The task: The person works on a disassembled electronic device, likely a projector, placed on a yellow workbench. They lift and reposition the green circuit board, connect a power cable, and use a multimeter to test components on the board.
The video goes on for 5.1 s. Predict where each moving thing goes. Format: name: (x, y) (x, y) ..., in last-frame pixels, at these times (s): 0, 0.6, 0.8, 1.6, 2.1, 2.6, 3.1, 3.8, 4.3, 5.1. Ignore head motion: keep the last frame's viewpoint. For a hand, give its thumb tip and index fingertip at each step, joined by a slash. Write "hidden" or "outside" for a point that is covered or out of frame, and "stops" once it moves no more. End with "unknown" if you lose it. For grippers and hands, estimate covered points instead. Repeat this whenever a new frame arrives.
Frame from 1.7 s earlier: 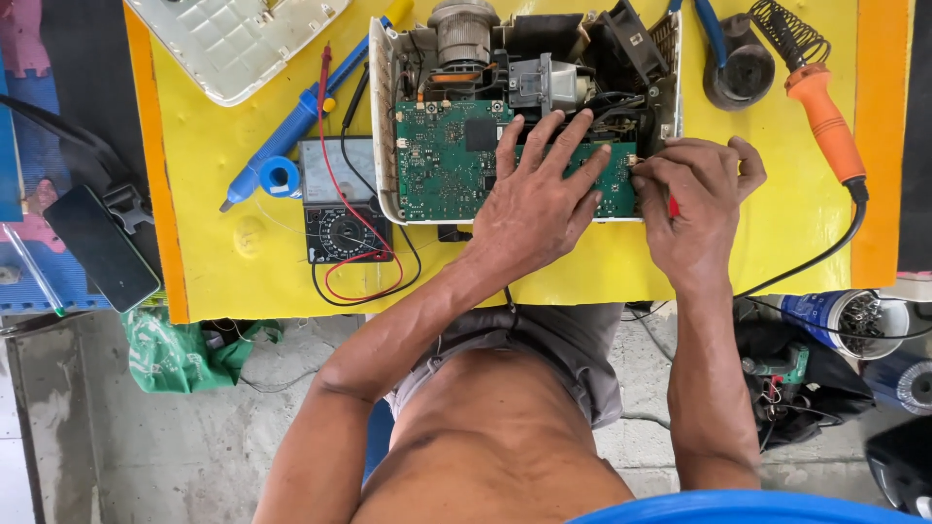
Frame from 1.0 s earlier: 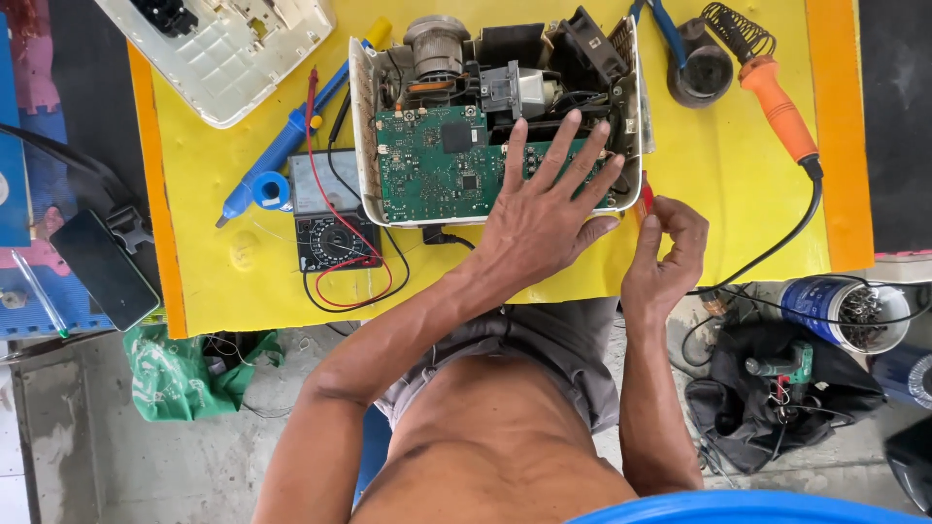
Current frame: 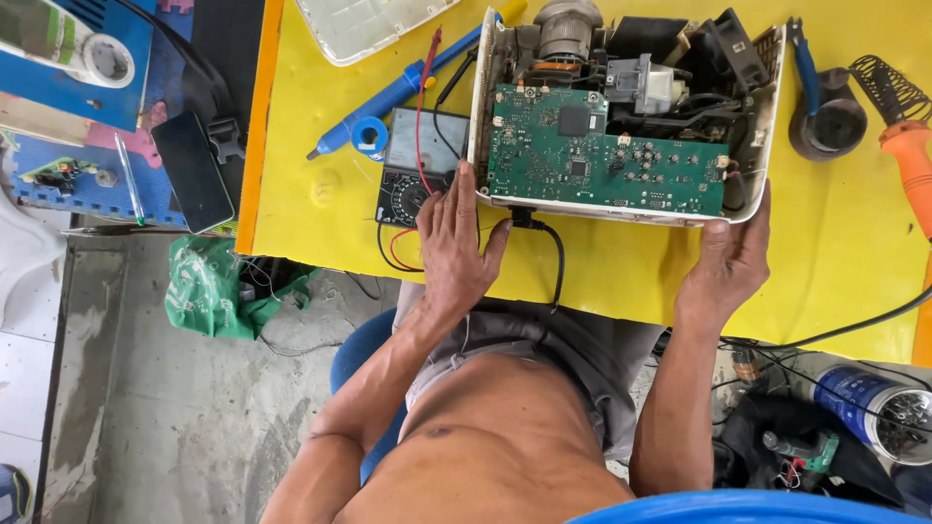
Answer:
black power cable with plug: (561, 269) (561, 269) (561, 269) (560, 286) (566, 266) (625, 326) (657, 336) (583, 457) (707, 447) (555, 469)
left hand: (510, 220)/(469, 170) (587, 211)/(566, 163) (588, 219)/(563, 164) (597, 127)/(605, 88) (572, 374)/(579, 339) (623, 330)/(606, 308) (632, 314)/(619, 298) (605, 360)/(595, 340) (625, 392)/(619, 375) (539, 467)/(524, 424)
right hand: (723, 221)/(767, 189) (639, 260)/(666, 236) (641, 246)/(659, 226) (541, 321)/(557, 322) (565, 353)/(555, 376) (638, 328)/(646, 321) (725, 349)/(726, 344) (726, 483)/(723, 478) outside (715, 385)/(719, 392)

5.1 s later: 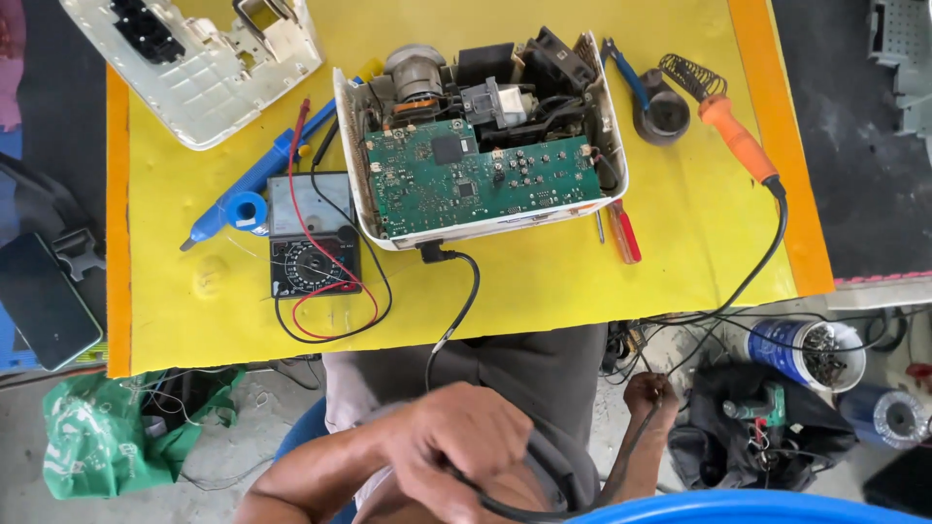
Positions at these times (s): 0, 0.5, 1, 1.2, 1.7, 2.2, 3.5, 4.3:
open white projector with green circuit board: (481, 146) (481, 146) (481, 146) (481, 146) (477, 148) (474, 160) (481, 165) (481, 165)
black power cable with plug: (532, 514) (374, 400) (554, 368) (432, 416) (443, 481) (437, 459) (465, 323) (454, 326)
left hand: (475, 520)/(461, 475) (78, 352)/(179, 381) (460, 343)/(415, 359) (499, 334)/(476, 303) (371, 165)/(310, 125) (357, 164)/(333, 116) (427, 336)/(413, 333) (442, 182)/(452, 156)
right hand: (664, 373)/(669, 378) (787, 423)/(778, 431) unknown

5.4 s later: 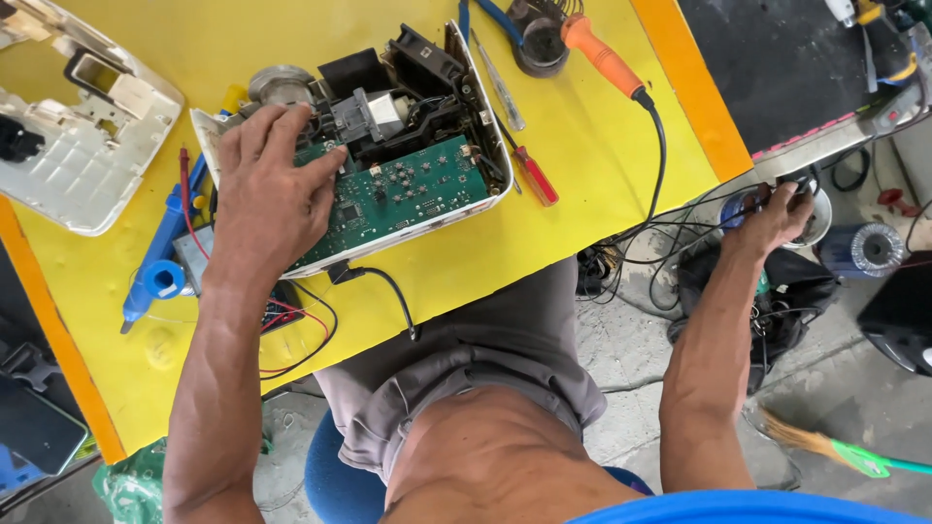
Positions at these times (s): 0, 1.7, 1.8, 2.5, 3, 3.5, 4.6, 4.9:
black power cable with plug: (403, 306) (434, 288) (434, 286) (395, 297) stops
left hand: (328, 177)/(343, 151) (328, 168)/(338, 157) (328, 169)/(339, 155) (335, 178)/(336, 171) (332, 177)/(331, 176) stops
right hand: (796, 186)/(807, 178) (782, 178)/(772, 176) (787, 175)/(776, 172) (556, 233)/(583, 199) (453, 234)/(477, 195) (344, 257)/(373, 181) (342, 260)/(374, 177) (330, 260)/(350, 187)

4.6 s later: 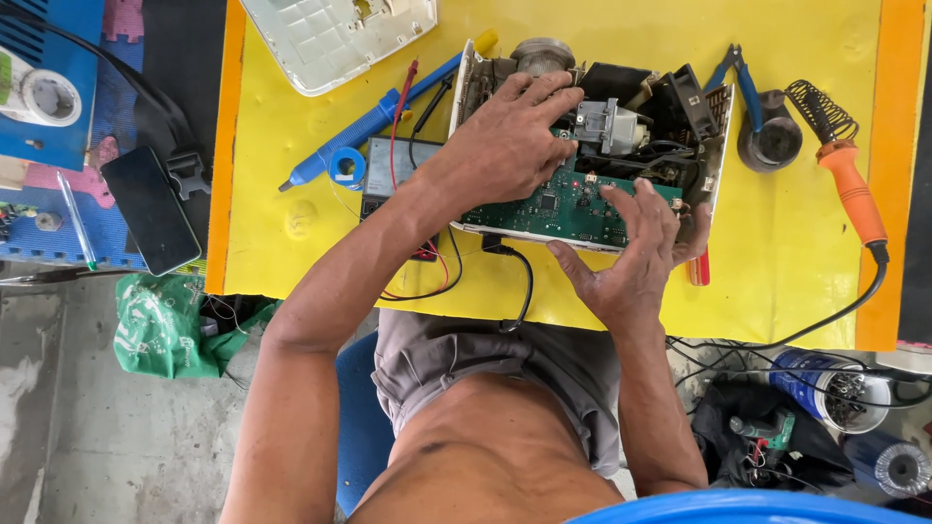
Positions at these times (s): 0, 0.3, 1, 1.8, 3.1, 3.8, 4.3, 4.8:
right hand: (548, 241)/(629, 189) (539, 236)/(606, 187) (562, 241)/(636, 199) (550, 237)/(614, 189) (547, 236)/(612, 185) (546, 235)/(609, 189) stops

